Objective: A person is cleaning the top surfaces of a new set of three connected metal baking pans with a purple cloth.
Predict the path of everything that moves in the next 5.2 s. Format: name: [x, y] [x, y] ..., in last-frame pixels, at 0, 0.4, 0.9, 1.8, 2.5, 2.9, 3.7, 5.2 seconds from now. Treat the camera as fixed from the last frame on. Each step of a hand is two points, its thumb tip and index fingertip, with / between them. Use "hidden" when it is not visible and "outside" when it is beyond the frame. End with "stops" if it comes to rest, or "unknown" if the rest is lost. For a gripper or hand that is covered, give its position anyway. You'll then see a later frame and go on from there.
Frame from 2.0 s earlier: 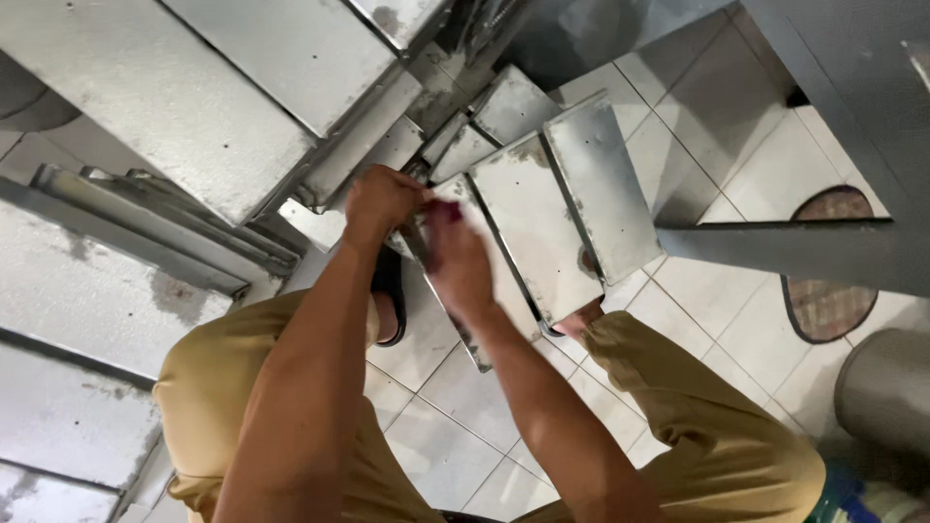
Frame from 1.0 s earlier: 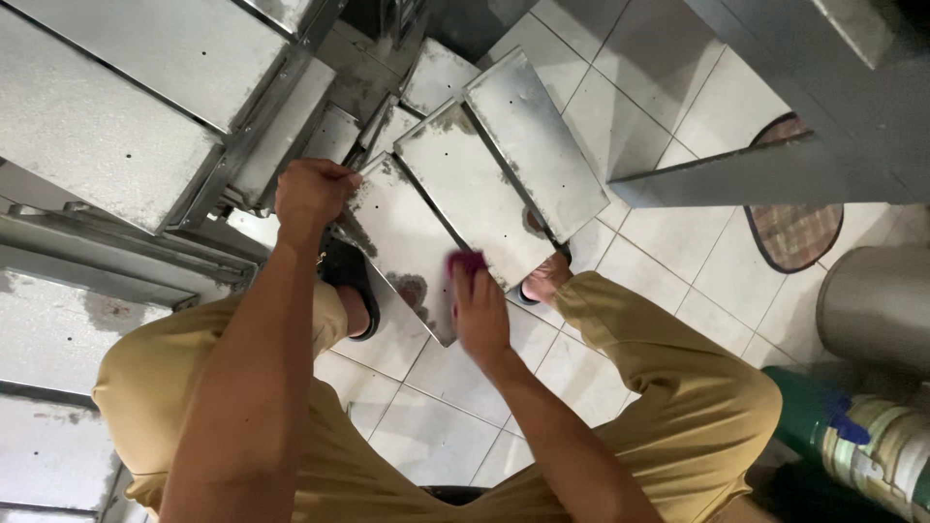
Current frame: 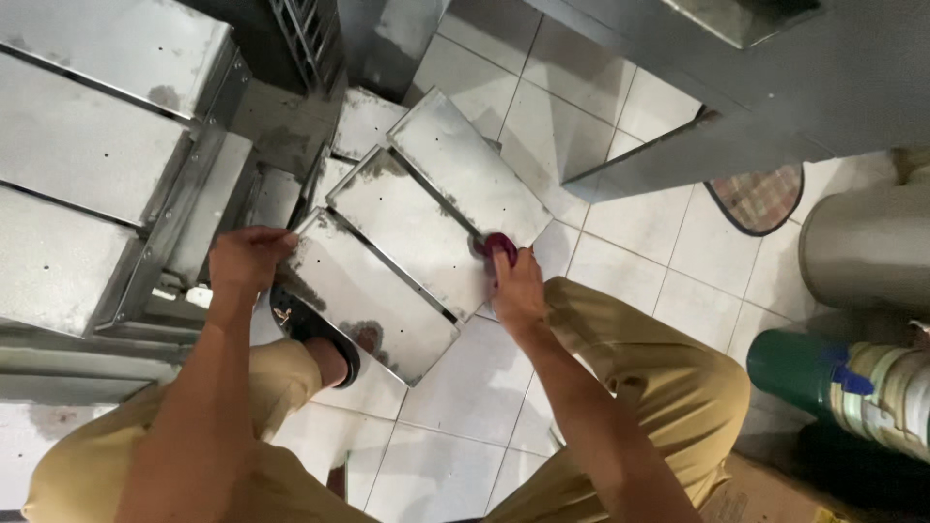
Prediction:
set of three connected metal baking pans: [411, 235] [415, 238] [413, 236] [411, 242] [418, 239] [415, 235] [453, 280] [468, 326]
purple cloth: [498, 247] [545, 210] [457, 111] [397, 321] [496, 346] [529, 335] [638, 270] [579, 280]
left hand: [294, 241]/[284, 238] [293, 244]/[279, 239] [294, 245]/[286, 239] [293, 238]/[288, 234] [372, 345]/[338, 375] [399, 347]/[364, 338] [322, 373]/[332, 361] [461, 343]/[434, 291]
right hand: [488, 283]/[488, 262] [523, 236]/[537, 205] [447, 144]/[454, 105] [414, 340]/[387, 316] [516, 358]/[487, 345] [536, 342]/[512, 321] [640, 249]/[618, 227] [504, 308]/[579, 248]

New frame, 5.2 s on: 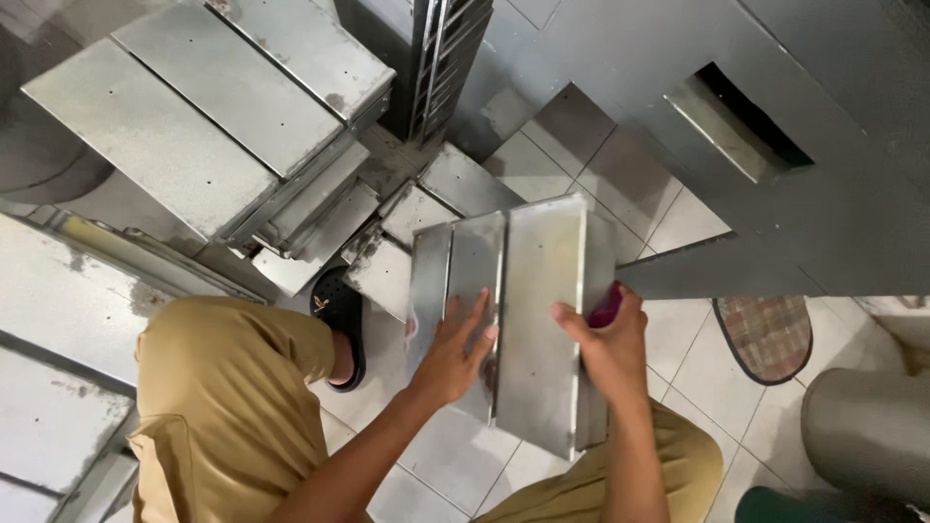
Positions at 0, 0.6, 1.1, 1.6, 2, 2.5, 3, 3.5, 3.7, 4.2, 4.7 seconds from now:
set of three connected metal baking pans: [506, 320] [449, 319] [455, 317] [474, 330] [475, 335] [482, 333] [483, 328] [480, 343] [480, 334] [480, 341] [476, 328]
purple cloth: [606, 305] [531, 274] [520, 199] [475, 226] [482, 227] [476, 210] [525, 227] [469, 231] [505, 207] [472, 243] [491, 227]
left hand: [497, 329]/[484, 289] [450, 290]/[436, 238] [450, 290]/[448, 231] [451, 293]/[452, 240] [455, 293]/[456, 240] [460, 293]/[460, 241] [462, 292]/[460, 238] [461, 299]/[460, 243] [460, 295]/[459, 241] stops
right hand: [543, 305]/[609, 287] [509, 292]/[517, 262] [514, 225]/[503, 214] [476, 241]/[471, 205] [474, 246]/[472, 215] [476, 229]/[473, 200] [505, 252]/[510, 232] [468, 245]/[462, 216] [493, 224]/[490, 200] [474, 257]/[473, 226] [479, 251]/[474, 220]

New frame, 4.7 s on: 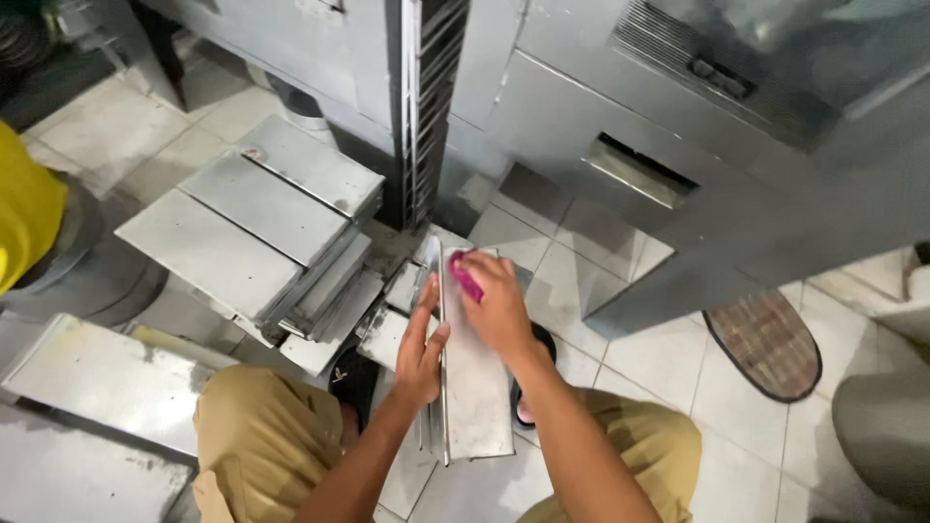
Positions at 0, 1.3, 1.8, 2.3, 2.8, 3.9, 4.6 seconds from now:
purple cloth: [465, 275] [487, 286] [470, 281] [491, 265] [455, 297] [492, 283] [474, 309]
left hand: [447, 325]/[441, 286] [450, 255]/[443, 266] [443, 253]/[437, 261] [441, 252]/[435, 258] [439, 254]/[433, 259] [446, 254]/[437, 257] [449, 257]/[439, 264]
right hand: [459, 294]/[451, 271] [485, 303]/[477, 275] [465, 302]/[458, 275] [488, 287]/[487, 255] [457, 306]/[444, 278] [488, 300]/[479, 272] [473, 323]/[461, 298]

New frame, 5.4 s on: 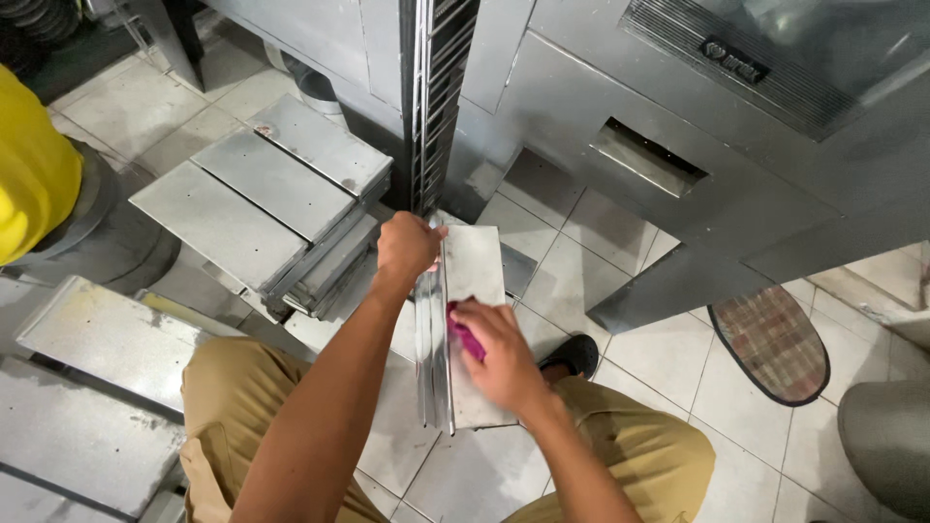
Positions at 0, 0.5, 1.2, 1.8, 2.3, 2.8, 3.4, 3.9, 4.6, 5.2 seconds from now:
purple cloth: [465, 333] [453, 277] [465, 263] [474, 341] [473, 273] [456, 302] [453, 305] [446, 348] [488, 243] [488, 268]
right hand: [465, 346]/[451, 313] [456, 291]/[456, 258] [463, 279]/[460, 243] [470, 352]/[466, 312] [471, 299]/[461, 262] [456, 316]/[446, 286] [452, 322]/[442, 304] [444, 362]/[436, 331] [479, 269]/[479, 231] [484, 295]/[482, 258]

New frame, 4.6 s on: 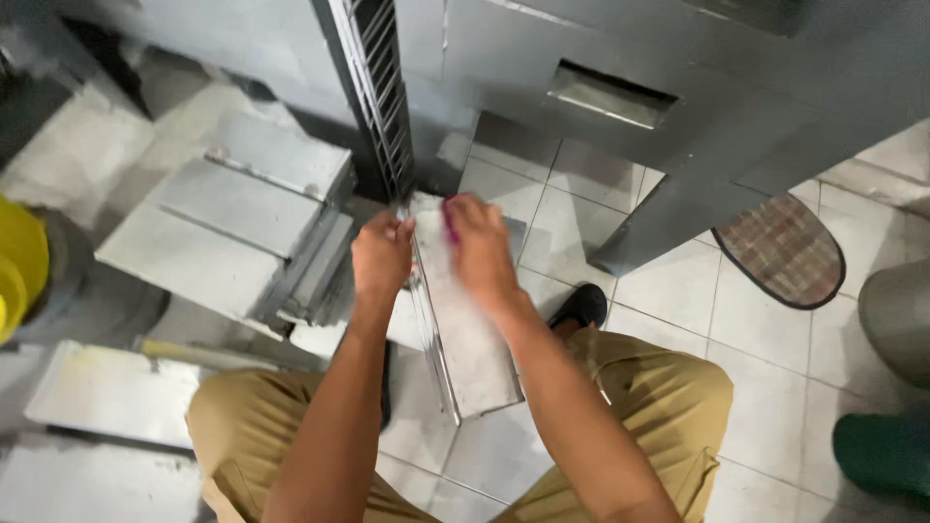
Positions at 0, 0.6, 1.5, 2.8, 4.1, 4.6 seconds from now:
purple cloth: [452, 221] [457, 248] [468, 395] [467, 239] [474, 305] [501, 391]
left hand: [411, 224]/[405, 232] [406, 226]/[401, 232] [412, 226]/[404, 238] [419, 232]/[424, 214] [424, 246]/[435, 218] [416, 244]/[432, 214]
right hand: [449, 249]/[441, 210] [458, 276]/[448, 238] [471, 406]/[451, 371] [467, 257]/[461, 222] [468, 323]/[459, 295] [501, 416]/[484, 381]

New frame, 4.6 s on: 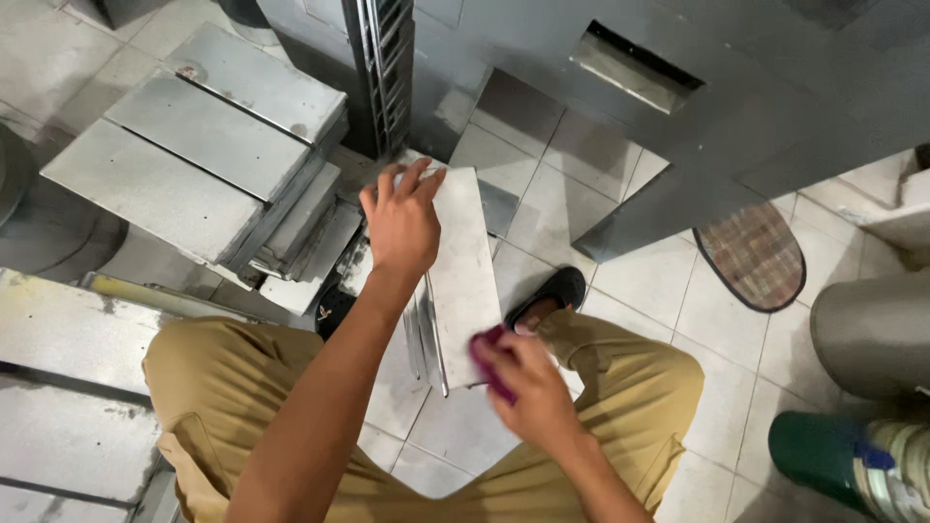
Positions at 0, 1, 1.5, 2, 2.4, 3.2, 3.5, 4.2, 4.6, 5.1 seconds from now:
set of three connected metal baking pans: [455, 283] [453, 256] [464, 291] [461, 318] [459, 314] [458, 301] [466, 291] [460, 291] [452, 286] [458, 283]
purple cloth: [493, 360] [506, 364] [511, 320] [508, 295] [503, 288] [505, 268] [521, 260] [518, 234] [477, 194] [501, 174]
left hand: [419, 199]/[440, 169] [458, 362]/[422, 306] [441, 286]/[428, 250] [445, 223]/[438, 237] [441, 225]/[437, 237] [450, 256]/[441, 237] [468, 264]/[449, 249] [457, 228]/[462, 198] stops
right hand: [489, 385]/[477, 348] [501, 322]/[494, 316] [506, 269]/[493, 283] [511, 259]/[505, 279] [506, 255]/[498, 278] [503, 230]/[509, 235] [503, 221]/[520, 229] [508, 241]/[523, 216] [478, 214]/[472, 176] [501, 190]/[499, 170]

